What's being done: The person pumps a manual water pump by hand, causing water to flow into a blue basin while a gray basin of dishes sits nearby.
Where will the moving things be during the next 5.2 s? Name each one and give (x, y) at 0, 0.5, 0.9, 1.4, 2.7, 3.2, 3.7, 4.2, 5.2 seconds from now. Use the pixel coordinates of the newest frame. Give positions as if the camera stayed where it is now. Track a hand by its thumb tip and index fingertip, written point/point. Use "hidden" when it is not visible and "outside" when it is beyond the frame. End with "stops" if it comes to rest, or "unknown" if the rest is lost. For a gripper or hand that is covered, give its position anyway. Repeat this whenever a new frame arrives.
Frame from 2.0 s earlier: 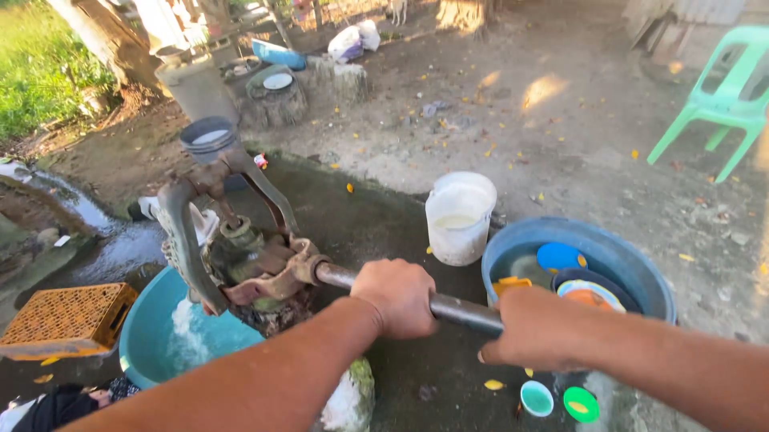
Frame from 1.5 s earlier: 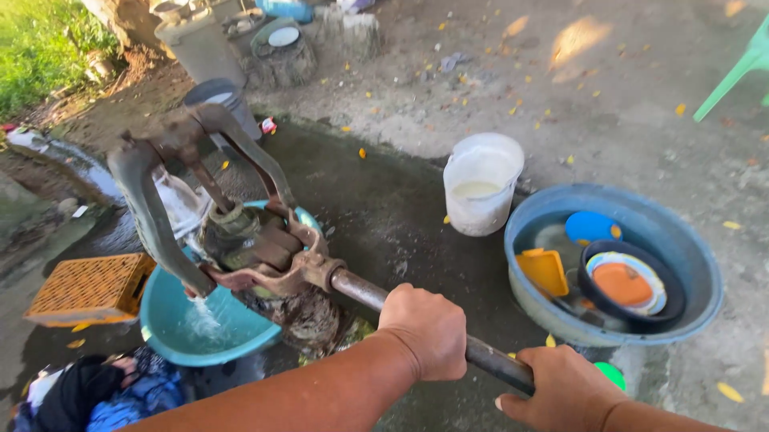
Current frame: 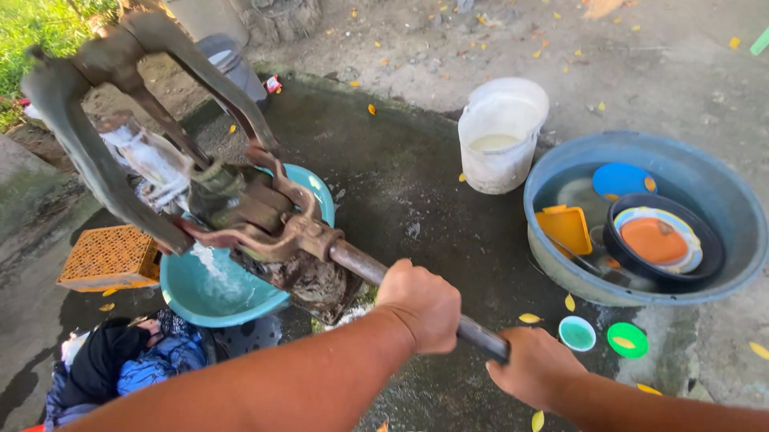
metal water pump handle: (373, 271) (336, 246) (368, 254) (368, 274) (370, 273) (355, 248) (373, 268) (334, 249) (364, 270)
left hand: (441, 332)/(432, 329) (447, 306)/(446, 298) (450, 323)/(440, 317) (432, 337)/(425, 330) (432, 334)/(427, 331) (441, 318)/(434, 306) (442, 330)/(434, 325) (431, 312)/(432, 300) (426, 331)/(420, 327)
right hand: (494, 369)/(506, 363) (537, 369)/(578, 346) (528, 373)/(551, 354) (482, 369)/(490, 363) (488, 375)/(497, 365) (521, 367)/(551, 352) (491, 367)/(510, 358) (524, 385)/(565, 362) (480, 373)/(487, 357)

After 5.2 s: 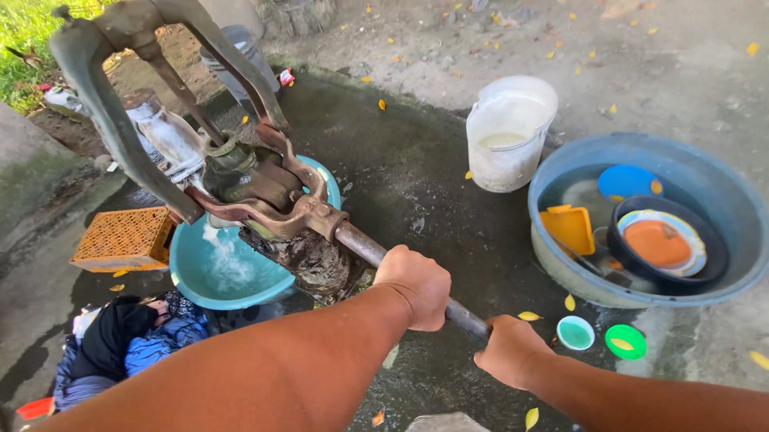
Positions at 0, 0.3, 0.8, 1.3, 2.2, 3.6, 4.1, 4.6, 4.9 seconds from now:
metal water pump handle: (373, 252) (344, 224) (374, 234) (375, 254) (375, 238) (372, 240) (347, 220) (368, 231) (370, 249)
left hand: (430, 310)/(424, 307) (435, 287)/(436, 278) (448, 296)/(437, 291) (432, 312)/(427, 307) (446, 301)/(434, 296) (435, 301)/(430, 296) (429, 281)/(428, 275) (440, 292)/(432, 287) (428, 305)/(422, 300)
right hand: (480, 357)/(487, 343) (519, 349)/(562, 333) (519, 345)/(532, 330) (485, 360)/(493, 347) (506, 348)/(528, 333) (488, 345)/(508, 332) (504, 341)/(530, 322) (497, 337)/(517, 324) (471, 343)/(487, 337)

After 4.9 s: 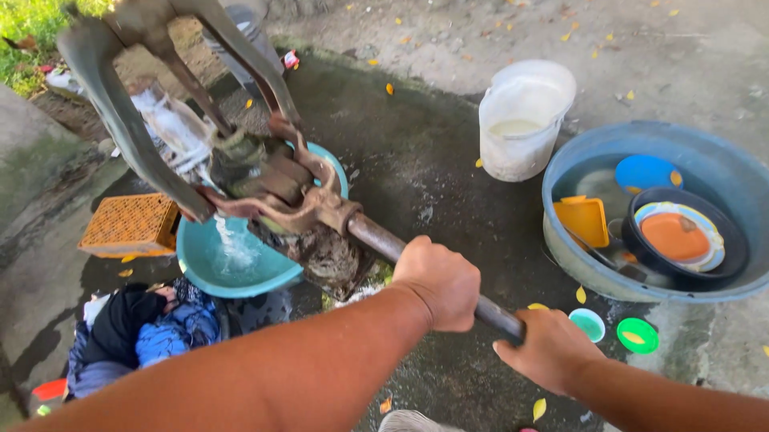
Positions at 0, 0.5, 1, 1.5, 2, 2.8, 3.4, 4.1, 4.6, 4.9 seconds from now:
metal water pump handle: (390, 247) (359, 216) (387, 231) (381, 231) (386, 222) (370, 220) (386, 226) (370, 222) (386, 223) (387, 239)
left hand: (456, 311)/(448, 304) (463, 286)/(465, 273) (463, 300)/(455, 294) (451, 302)/(448, 296) (471, 291)/(461, 284) (454, 286)/(454, 282) (464, 298)/(454, 290) (451, 290)/(452, 282) (468, 293)/(456, 285) (455, 305)/(446, 299)
right hand: (497, 348)/(513, 341) (541, 337)/(595, 331) (522, 348)/(549, 341) (535, 379)/(552, 357) (553, 344)/(572, 328) (539, 357)/(565, 338) (530, 345)/(554, 325) (535, 352)/(561, 333) (537, 341)/(554, 325) (503, 341)/(518, 333)

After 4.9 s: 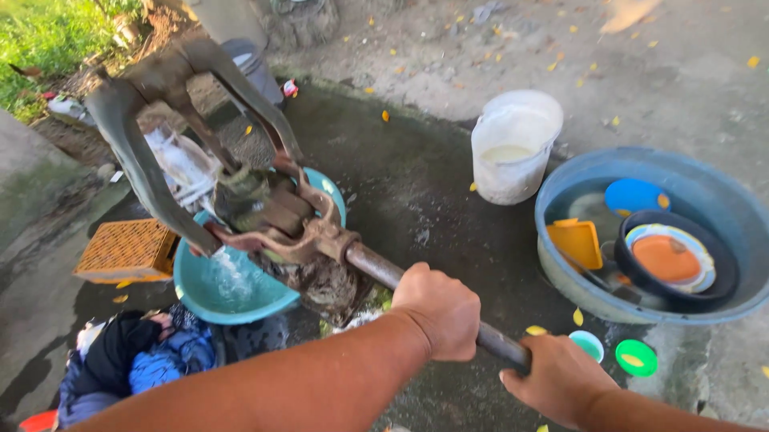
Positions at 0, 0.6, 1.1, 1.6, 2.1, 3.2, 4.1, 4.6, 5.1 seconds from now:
metal water pump handle: (387, 274) (355, 247) (380, 261) (377, 265) (369, 252) (361, 245) (371, 260) (374, 251) (378, 261)
left hand: (457, 343)/(447, 335) (459, 313)/(458, 301) (456, 330)/(445, 322) (444, 334)/(441, 326) (456, 317)/(450, 306) (453, 311)/(451, 300) (436, 329)/(436, 322) (455, 318)/(447, 307) (438, 326)/(433, 323)
right hand: (506, 378)/(521, 369) (545, 373)/(593, 352) (512, 378)/(536, 360) (513, 383)/(530, 369) (527, 373)/(549, 353) (527, 369)/(562, 346) (502, 383)/(523, 369) (517, 370)/(539, 351) (484, 366)/(497, 356)

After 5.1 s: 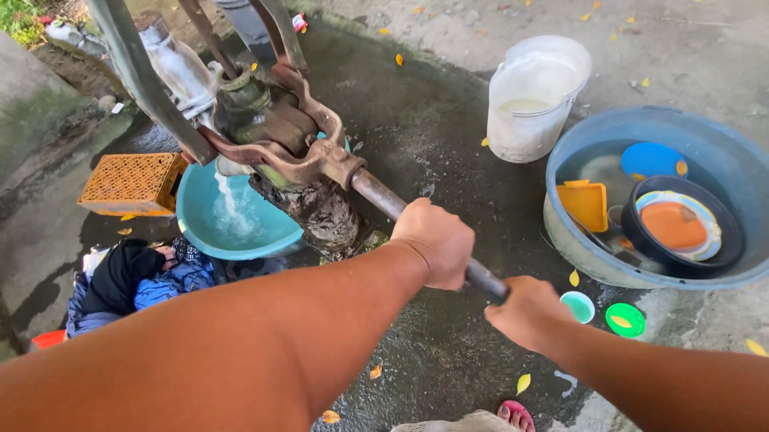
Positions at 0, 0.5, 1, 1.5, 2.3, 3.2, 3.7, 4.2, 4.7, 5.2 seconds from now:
metal water pump handle: (389, 204) (379, 178) (392, 200) (382, 189) (389, 200) (389, 188) (389, 206) (378, 184) (389, 196) (379, 188)
left hand: (448, 271)/(443, 268) (475, 247)/(474, 238) (461, 267)/(454, 263) (457, 258)/(457, 255) (455, 268)/(448, 261) (468, 251)/(459, 244) (446, 269)/(441, 264) (465, 243)/(460, 235) (460, 263)/(446, 256) (456, 250)/(453, 247)
right hand: (489, 315)/(502, 308) (543, 304)/(585, 303) (501, 312)/(526, 309) (530, 324)/(558, 313) (495, 309)/(516, 304) (524, 304)/(551, 292) (484, 315)/(499, 305) (540, 313)/(562, 294) (515, 312)/(529, 304) (524, 324)/(543, 304)

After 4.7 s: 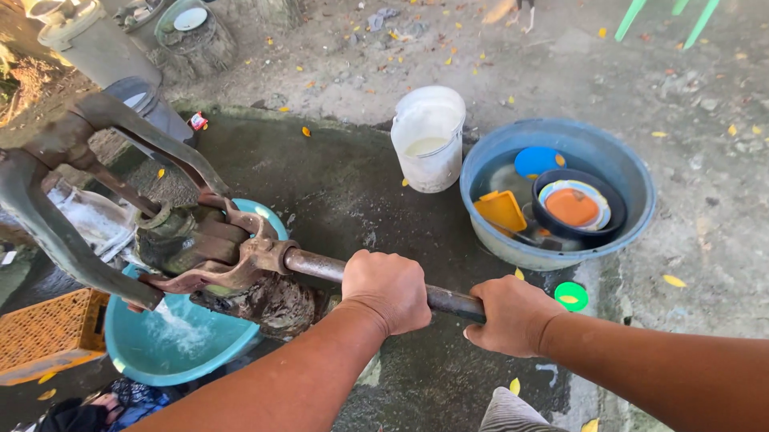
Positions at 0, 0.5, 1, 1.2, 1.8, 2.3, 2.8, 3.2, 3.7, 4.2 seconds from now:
metal water pump handle: (334, 270) (323, 268) (326, 262) (331, 267) (318, 269) (322, 263) (332, 276) (314, 263) (328, 262) (334, 276)
left hand: (414, 309)/(401, 307) (406, 301)/(403, 298) (415, 298)/(402, 294) (413, 306)/(401, 302) (396, 307)/(396, 303) (409, 299)/(401, 295) (406, 313)/(398, 310) (405, 294)/(404, 288) (411, 301)/(402, 298) (402, 315)/(393, 312)
right hand: (474, 334)/(484, 322) (483, 344)/(493, 319) (489, 324)/(498, 311) (476, 333)/(489, 318) (477, 345)/(484, 322) (474, 333)/(492, 311) (459, 338)/(467, 328) (491, 342)/(498, 308) (483, 329)/(498, 312) (461, 342)/(465, 327)

